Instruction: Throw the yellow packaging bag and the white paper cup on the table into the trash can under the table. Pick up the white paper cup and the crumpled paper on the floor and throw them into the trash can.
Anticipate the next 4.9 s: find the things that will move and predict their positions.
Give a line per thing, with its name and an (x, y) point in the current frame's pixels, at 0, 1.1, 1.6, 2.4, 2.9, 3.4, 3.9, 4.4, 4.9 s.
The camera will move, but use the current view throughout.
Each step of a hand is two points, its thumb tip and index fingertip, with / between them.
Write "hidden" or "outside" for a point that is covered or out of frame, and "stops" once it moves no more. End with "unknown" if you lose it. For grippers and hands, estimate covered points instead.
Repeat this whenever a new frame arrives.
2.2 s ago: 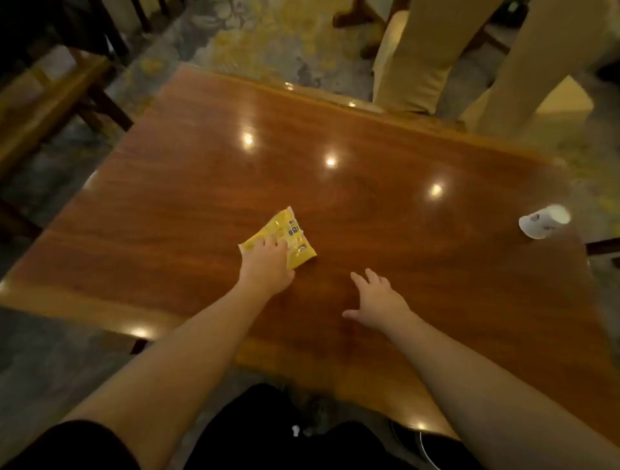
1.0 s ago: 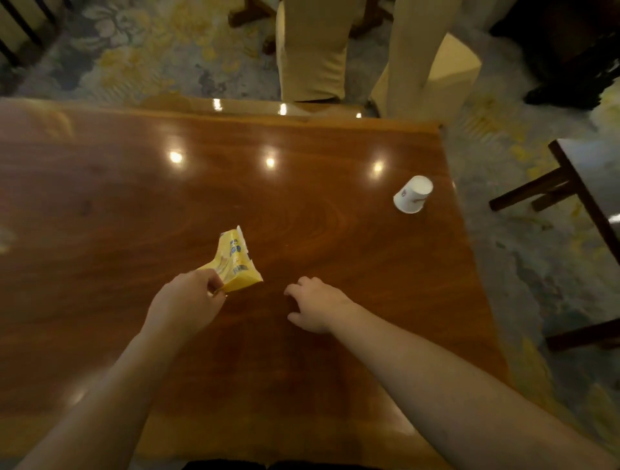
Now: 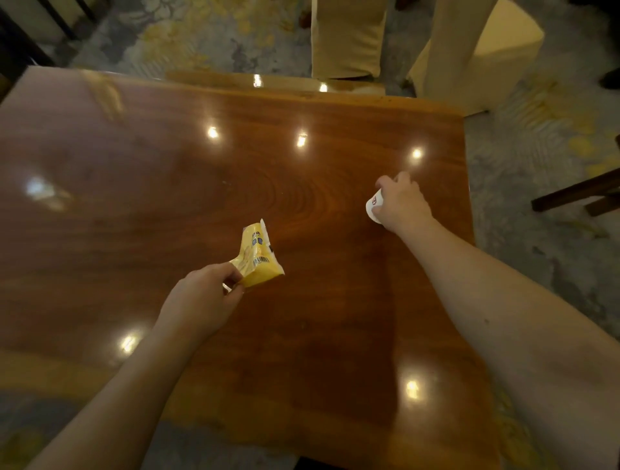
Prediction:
yellow packaging bag: (256, 257) (218, 437) (344, 454) (377, 402) (371, 425) (371, 425) (371, 425) hidden hidden
white paper cup: (379, 205) outside outside (419, 453) (384, 410) (384, 410) (384, 410) hidden hidden
left hand: (243, 285)/(245, 282) outside outside (390, 459)/(385, 462) outside outside outside (619, 329)/(604, 323) (534, 234)/(528, 235)
right hand: (380, 207)/(382, 187) outside outside outside (417, 461)/(420, 461) outside outside outside (589, 218)/(584, 217)

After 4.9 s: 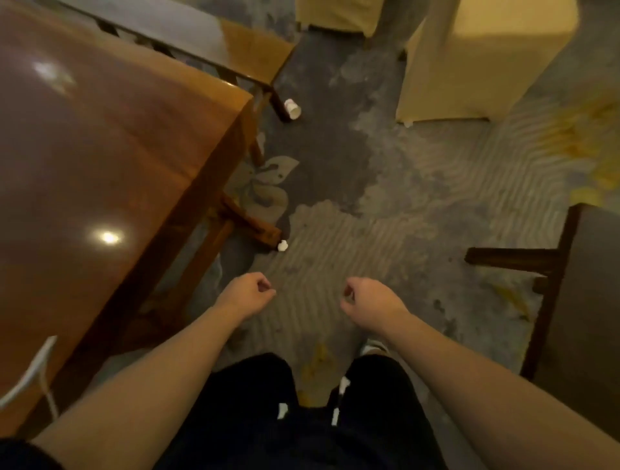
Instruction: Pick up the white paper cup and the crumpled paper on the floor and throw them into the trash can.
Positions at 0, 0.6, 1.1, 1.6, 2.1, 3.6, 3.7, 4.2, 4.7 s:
crumpled white paper: (282, 246) (282, 246) (291, 248) (309, 242) (350, 152) (303, 112) (303, 114) (304, 106) (305, 104)
white paper cup: (293, 109) (293, 109) (293, 109) (293, 109) (293, 109) (290, 111) (292, 114) (315, 103) (313, 84)
left hand: (277, 291)/(273, 290) (288, 251)/(284, 246) (291, 253)/(291, 243) (314, 244)/(310, 241) (359, 154)/(353, 151) (307, 110)/(303, 110) (307, 112)/(302, 112) (308, 103)/(303, 105) (309, 98)/(301, 99)
right hand: (341, 299)/(347, 296) (330, 267)/(331, 259) (334, 270)/(327, 256) (340, 248)/(337, 247) (392, 173)/(391, 172) (302, 114)/(283, 103) (302, 114)/(287, 107) (322, 99)/(308, 97) (325, 78)/(297, 76)

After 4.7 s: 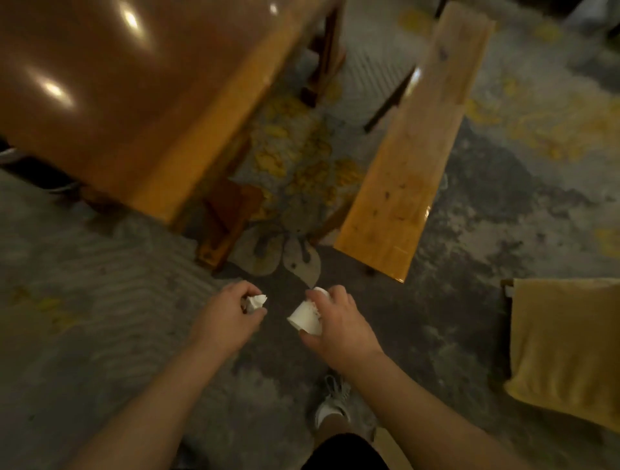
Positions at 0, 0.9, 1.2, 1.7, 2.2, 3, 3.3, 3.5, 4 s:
crumpled white paper: (255, 303) hidden hidden outside outside outside hidden hidden hidden
white paper cup: (309, 314) hidden outside outside outside (3, 138) (7, 134) outside hidden

